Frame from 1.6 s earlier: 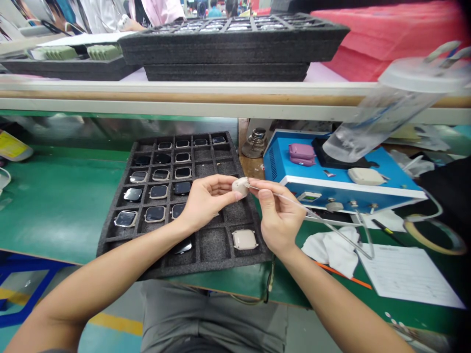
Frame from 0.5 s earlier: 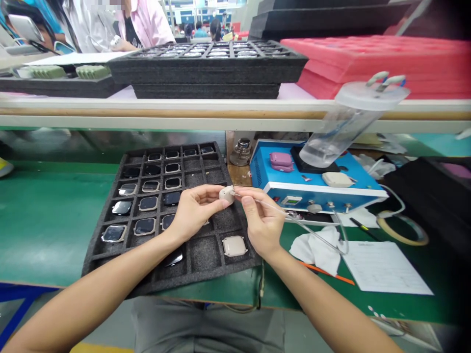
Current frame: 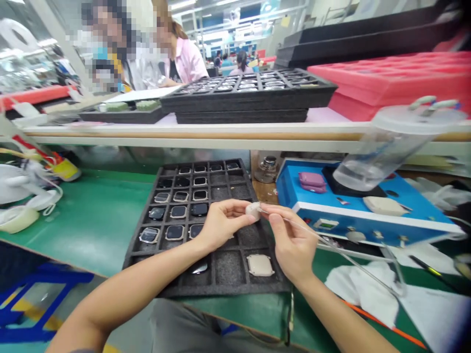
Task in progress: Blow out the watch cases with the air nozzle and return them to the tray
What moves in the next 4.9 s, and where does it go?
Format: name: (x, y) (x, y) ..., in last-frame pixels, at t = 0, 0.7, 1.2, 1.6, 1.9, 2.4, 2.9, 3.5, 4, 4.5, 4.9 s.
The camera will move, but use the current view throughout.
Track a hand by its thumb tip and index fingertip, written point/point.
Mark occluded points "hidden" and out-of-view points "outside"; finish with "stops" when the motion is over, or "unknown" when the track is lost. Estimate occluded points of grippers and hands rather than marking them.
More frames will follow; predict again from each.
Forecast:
air nozzle with clear hose: (277, 218) (277, 217) (280, 213) (280, 213) (280, 214) (279, 213) (291, 213) (288, 210) (287, 209) (285, 213) (283, 213)
beige watch case: (253, 211) (252, 211) (254, 206) (254, 207) (254, 208) (254, 207) (263, 227) (253, 229) stops
beige watch case: (233, 166) (233, 166) (233, 166) (233, 166) (233, 166) (233, 166) (233, 166) (233, 166) (240, 166) (258, 208) (257, 208)
left hand: (260, 221)/(255, 208) (260, 221)/(255, 208) (260, 217)/(254, 204) (261, 216)/(254, 204) (260, 217)/(254, 204) (261, 217)/(254, 204) (258, 226)/(265, 219) (247, 192)/(251, 191) (241, 169)/(241, 167) (265, 214)/(259, 203) (265, 215)/(261, 204)
right hand: (271, 214)/(263, 212) (270, 214)/(263, 212) (272, 210)/(264, 209) (273, 209)/(264, 209) (273, 210)/(263, 209) (273, 210)/(264, 208) (282, 210)/(273, 207) (284, 206)/(275, 205) (282, 207)/(272, 205) (278, 211)/(270, 207) (278, 211)/(270, 208)

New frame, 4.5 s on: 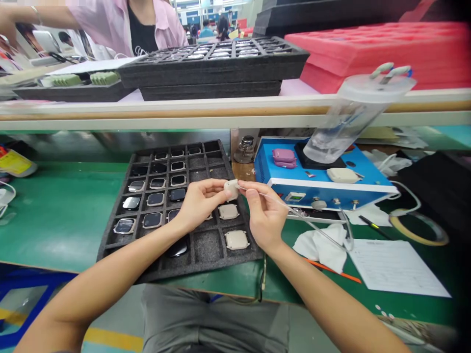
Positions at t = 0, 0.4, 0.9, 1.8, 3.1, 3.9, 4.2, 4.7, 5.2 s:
left hand: (237, 194)/(233, 184) (237, 195)/(234, 186) (236, 196)/(236, 186) (237, 195)/(234, 184) (237, 194)/(234, 184) (237, 194)/(234, 185) (237, 194)/(234, 185) (232, 191)/(233, 183) (216, 191)/(223, 185)

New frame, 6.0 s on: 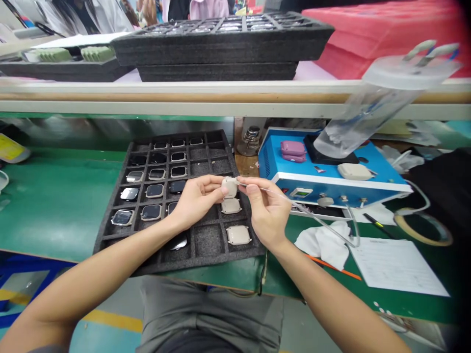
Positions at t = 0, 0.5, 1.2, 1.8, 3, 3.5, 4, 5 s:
beige watch case: (230, 187) (229, 188) (229, 188) (229, 186) (229, 185) (230, 185) (230, 185) (223, 165)
left hand: (237, 193)/(232, 184) (235, 193)/(231, 182) (235, 194)/(232, 183) (235, 192)/(233, 181) (236, 192)/(233, 179) (235, 192)/(233, 180) (236, 192)/(233, 181) (218, 158)/(225, 156)

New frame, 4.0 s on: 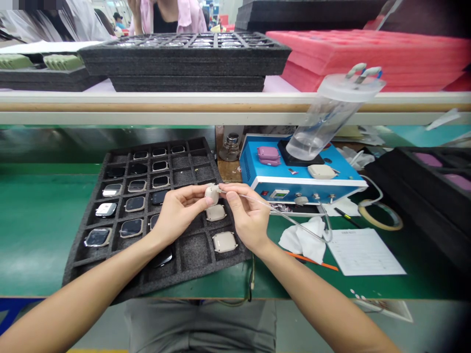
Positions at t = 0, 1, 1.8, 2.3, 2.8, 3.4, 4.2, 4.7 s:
beige watch case: (212, 194) (207, 174) stops
beige watch case: (178, 149) (178, 149) (187, 159) (214, 194) stops
left hand: (218, 201)/(216, 189) (202, 166)/(208, 164) (191, 160)/(192, 154) (220, 197)/(216, 186) (222, 200)/(218, 188) stops

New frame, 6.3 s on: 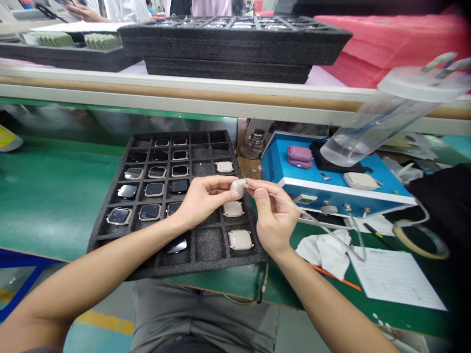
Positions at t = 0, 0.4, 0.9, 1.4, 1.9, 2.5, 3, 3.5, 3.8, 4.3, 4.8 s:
beige watch case: (238, 188) (238, 188) (227, 160) (220, 153) stops
beige watch case: (150, 212) (150, 212) (150, 212) (150, 212) (150, 212) (151, 213) (229, 189) (234, 190) stops
left hand: (244, 196)/(243, 182) (245, 196)/(243, 181) (224, 161)/(232, 154) (197, 164)/(205, 152) (117, 262)/(129, 252) (144, 222)/(153, 220) (232, 186)/(236, 178) (237, 193)/(240, 183) stops

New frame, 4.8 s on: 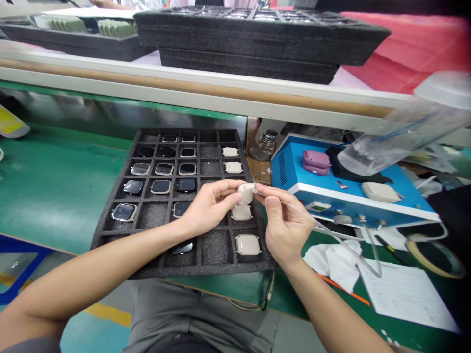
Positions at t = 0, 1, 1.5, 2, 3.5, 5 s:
beige watch case: (246, 194) (246, 192) (246, 192) (246, 192) (244, 192) (230, 132)
left hand: (247, 196)/(253, 186) (250, 196)/(256, 186) (251, 196)/(257, 185) (251, 196)/(256, 186) (249, 195)/(254, 186) (234, 131)/(235, 129)

